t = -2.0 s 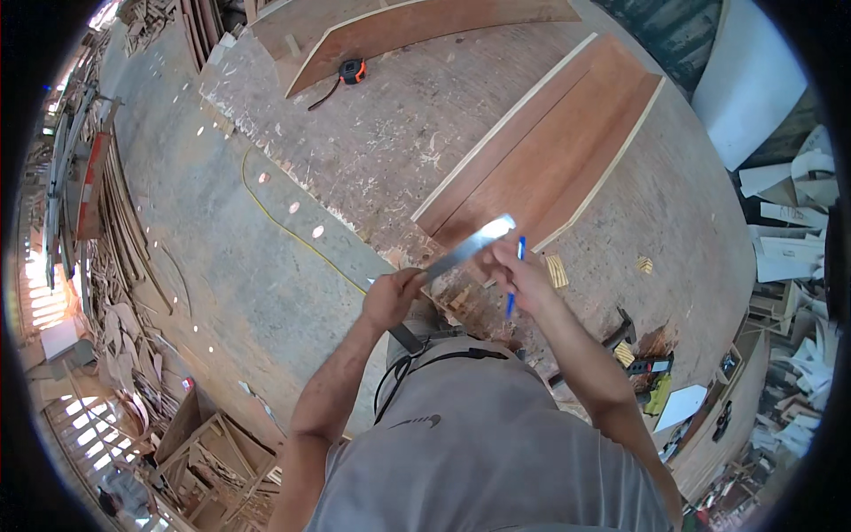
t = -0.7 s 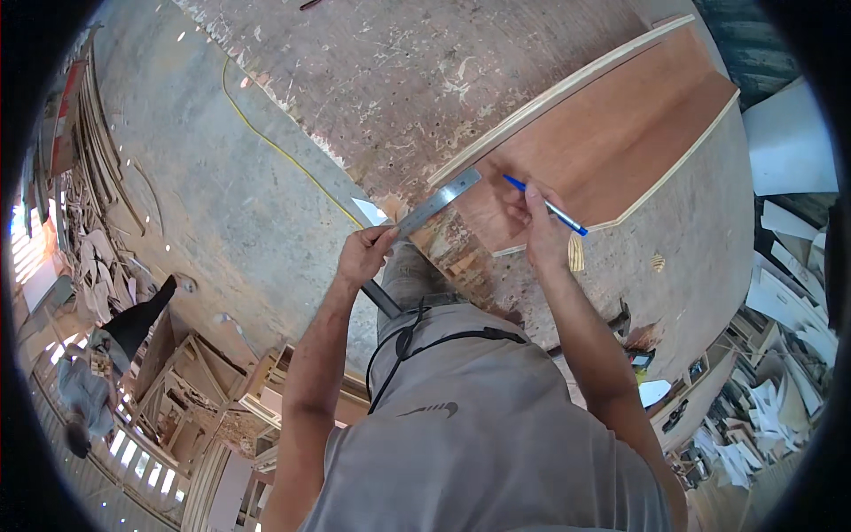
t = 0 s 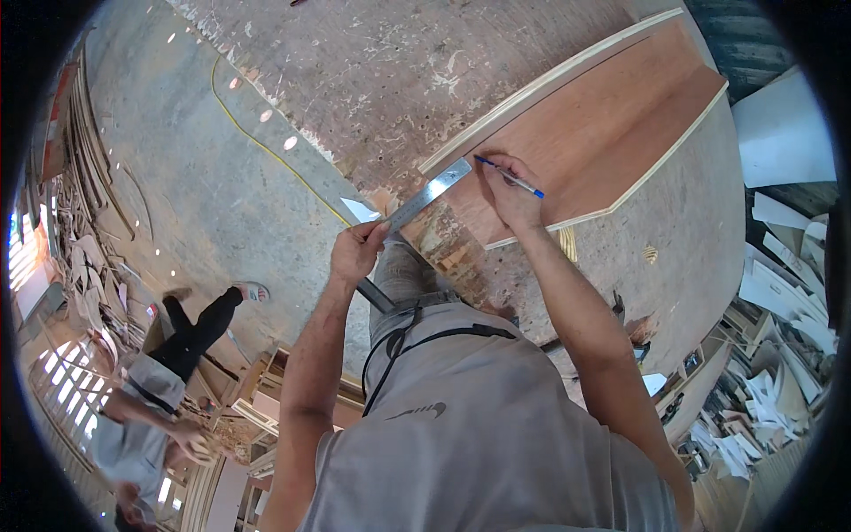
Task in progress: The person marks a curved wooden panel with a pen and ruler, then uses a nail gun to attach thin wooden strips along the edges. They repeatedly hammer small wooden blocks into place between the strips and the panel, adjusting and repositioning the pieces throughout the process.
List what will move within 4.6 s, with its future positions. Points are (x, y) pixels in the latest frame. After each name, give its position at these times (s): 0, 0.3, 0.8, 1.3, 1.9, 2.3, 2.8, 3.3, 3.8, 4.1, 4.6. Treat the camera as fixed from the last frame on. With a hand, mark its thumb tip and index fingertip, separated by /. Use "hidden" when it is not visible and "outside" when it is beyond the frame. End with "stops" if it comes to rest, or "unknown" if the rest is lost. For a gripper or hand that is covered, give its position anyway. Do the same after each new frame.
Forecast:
metal try square: (402, 218) (400, 218) (400, 217) (397, 216) (397, 213) (396, 208) (396, 207) (394, 207) (394, 208) (395, 207) (448, 264)
blue and white pen: (511, 177) (502, 175) (499, 173) (517, 179) (515, 180) (516, 180) (514, 182) (500, 180) (498, 178) (498, 176) (567, 298)
left hand: (388, 226)/(387, 228) (386, 227)/(386, 228) (384, 226)/(385, 228) (377, 230)/(376, 222) (376, 229)/(374, 225) (369, 225)/(366, 220) (367, 225)/(366, 221) (368, 226)/(366, 222) (369, 225)/(366, 221) (369, 225)/(366, 220) (404, 266)/(401, 259)
right hand: (486, 166)/(487, 160) (476, 169)/(475, 163) (476, 168)/(475, 161) (492, 166)/(493, 161) (489, 167)/(486, 158) (484, 167)/(482, 158) (479, 169)/(477, 160) (468, 170)/(465, 163) (467, 169)/(467, 160) (466, 168)/(465, 159) (534, 285)/(541, 262)

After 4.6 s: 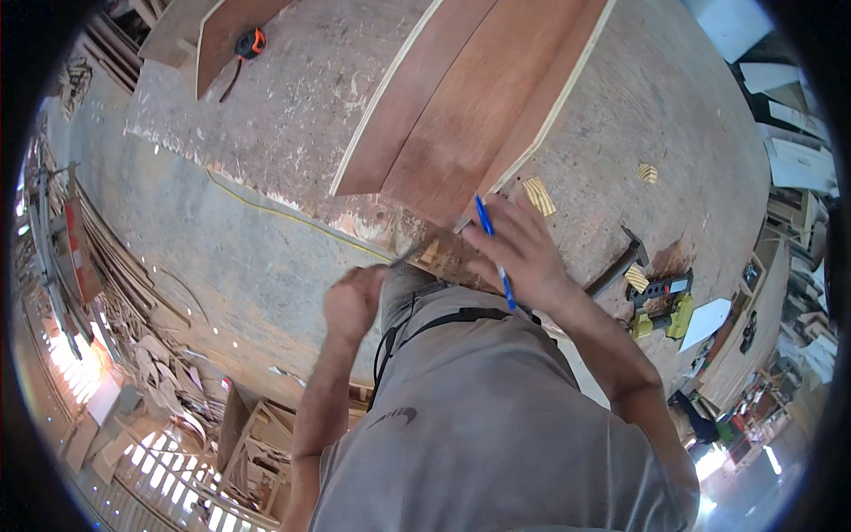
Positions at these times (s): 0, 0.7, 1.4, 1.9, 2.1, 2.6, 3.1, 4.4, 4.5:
metal try square: (402, 259) (643, 173) (630, 161) stops
blue and white pen: (496, 253) (615, 208) (602, 193) stops
small striped wooden block: (539, 197) (539, 197) (533, 189) (410, 151) (408, 154) (412, 152) (407, 151) stops
left hand: (381, 274)/(379, 269) outside (298, 164)/(304, 157) (351, 209)/(355, 174) (368, 215)/(370, 176) (387, 205)/(394, 188) (400, 194)/(396, 190) (390, 176)/(384, 165) (393, 170)/(392, 160)
right hand: (484, 251)/(473, 227) (602, 198)/(621, 196) (519, 198)/(540, 187) (413, 168)/(419, 137) (418, 170)/(420, 141) (419, 170)/(423, 143) (422, 164)/(421, 142) stops

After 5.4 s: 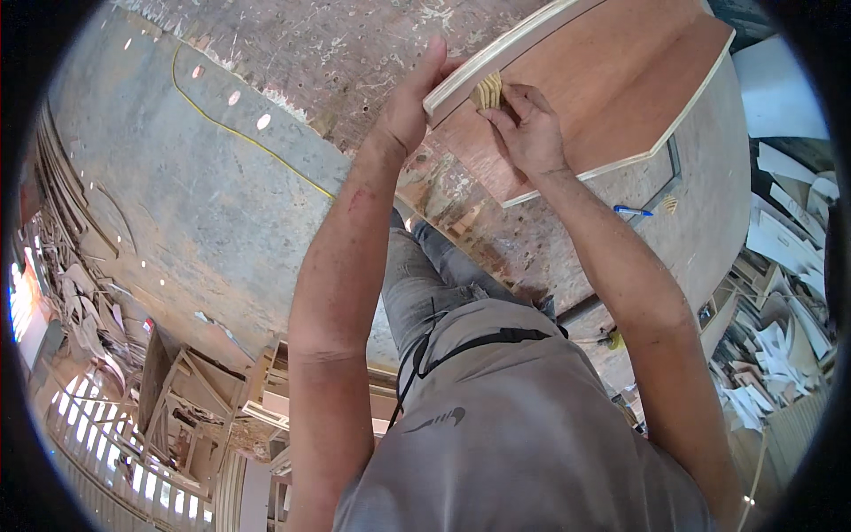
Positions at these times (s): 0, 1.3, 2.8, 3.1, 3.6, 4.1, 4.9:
small striped wooden block: (488, 92) (483, 86) (483, 86) (475, 81) (452, 82) (457, 87) (485, 93)
yellow-green nail gun: (648, 328) (648, 328) (648, 328) (648, 328) (631, 327) (637, 355) (555, 203)
left hand: (432, 36)/(480, 64) (493, 101)/(409, 102) (450, 140)/(465, 106) (452, 131)/(467, 105) (422, 128)/(423, 102) (408, 143)/(415, 115) (457, 156)/(456, 138)
right hand: (488, 111)/(498, 88) (497, 98)/(502, 92) (483, 106)/(483, 87) (492, 96)/(489, 84) (637, 323)/(636, 321) (640, 360)/(639, 355) (538, 224)/(537, 201)

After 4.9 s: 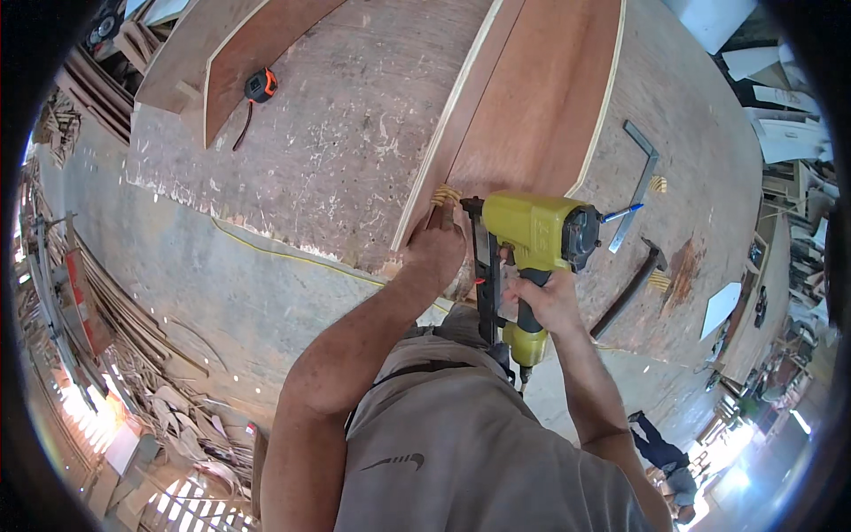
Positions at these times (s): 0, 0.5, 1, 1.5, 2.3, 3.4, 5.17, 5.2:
yellow-green nail gun: (521, 259) (515, 257) (514, 256) (552, 274) (509, 265) (507, 276) (577, 339) (578, 339)
left hand: (449, 246)/(447, 231) (452, 251)/(448, 241) (449, 256)/(445, 243) (457, 288)/(454, 263) (452, 234)/(451, 219) (451, 244)/(453, 230) (393, 183)/(409, 189) (394, 186)/(405, 190)
right hand: (512, 281)/(509, 263) (505, 278)/(504, 252) (502, 272)/(497, 260) (539, 290)/(543, 257) (506, 279)/(504, 263) (504, 291)/(500, 262) (587, 339)/(590, 324) (586, 338)/(589, 323)

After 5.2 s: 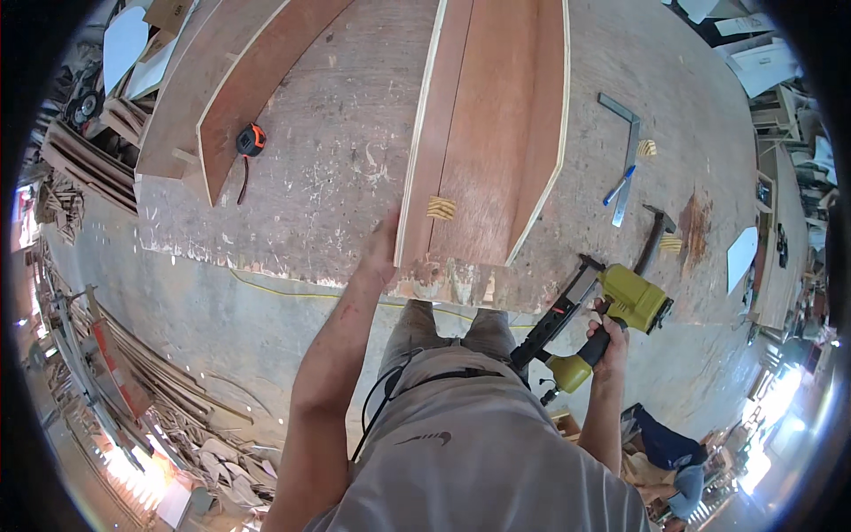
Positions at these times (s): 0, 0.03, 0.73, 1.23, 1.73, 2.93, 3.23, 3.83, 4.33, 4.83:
U-shaped plywood panel assembly: (492, 113) (492, 113) (492, 113) (495, 110) (498, 110) (444, 110) (464, 125) (474, 130) (486, 130) (465, 140)
yellow-green nail gun: (598, 319) (599, 319) (601, 314) (596, 314) (595, 311) (611, 261) (623, 270) (623, 270) (619, 260) (642, 253)
left hand: (391, 206)/(408, 208) (393, 209)/(406, 210) (400, 212)/(415, 204) (415, 238)/(416, 221) (426, 257)/(428, 246) (346, 262)/(329, 228) (340, 263)/(324, 225) (361, 282)/(341, 263) (353, 256)/(383, 229) (360, 259)/(385, 239)
right hand: (608, 317)/(609, 302) (607, 316)/(608, 301) (601, 315)/(601, 301) (589, 314)/(593, 301) (583, 310)/(589, 300) (611, 227)/(613, 222) (538, 180)/(517, 176) (499, 196)/(486, 196) (639, 266)/(634, 265) (640, 247)/(641, 248)

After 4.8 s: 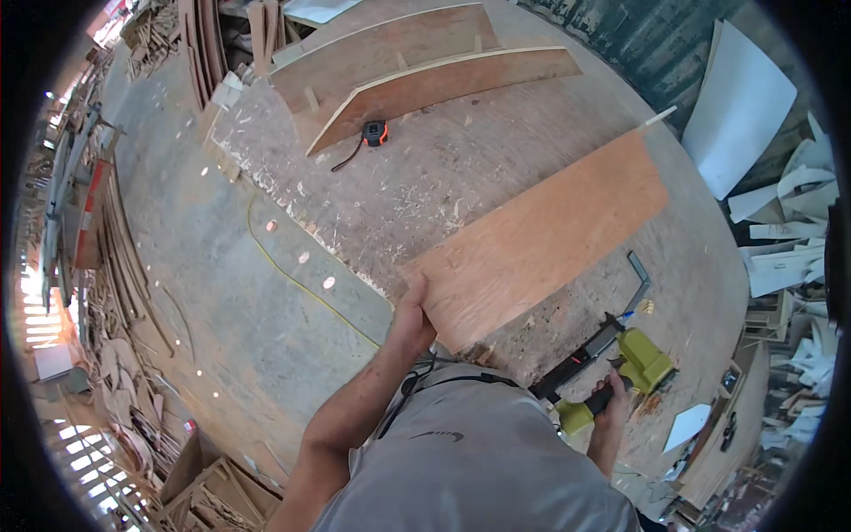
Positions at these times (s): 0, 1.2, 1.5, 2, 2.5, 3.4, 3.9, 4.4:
U-shaped plywood panel assembly: (543, 237) (513, 232) stops
yellow-green nail gun: (616, 375) (542, 256) (541, 256) (543, 257) (541, 259) (538, 260) (554, 270) (556, 278)
left hand: (420, 274)/(442, 272) (493, 295)/(496, 257) (491, 296)/(492, 255) (495, 299)/(491, 254) (490, 306)/(486, 258) (489, 308)/(483, 261) (497, 310)/(497, 266) (498, 317)/(496, 270)
right hand: (614, 373)/(614, 375) (525, 297)/(538, 287) (528, 298)/(542, 288) (530, 301)/(545, 283) (527, 303)/(543, 276) (519, 304)/(534, 289) (534, 312)/(551, 290) (539, 321)/(551, 301)

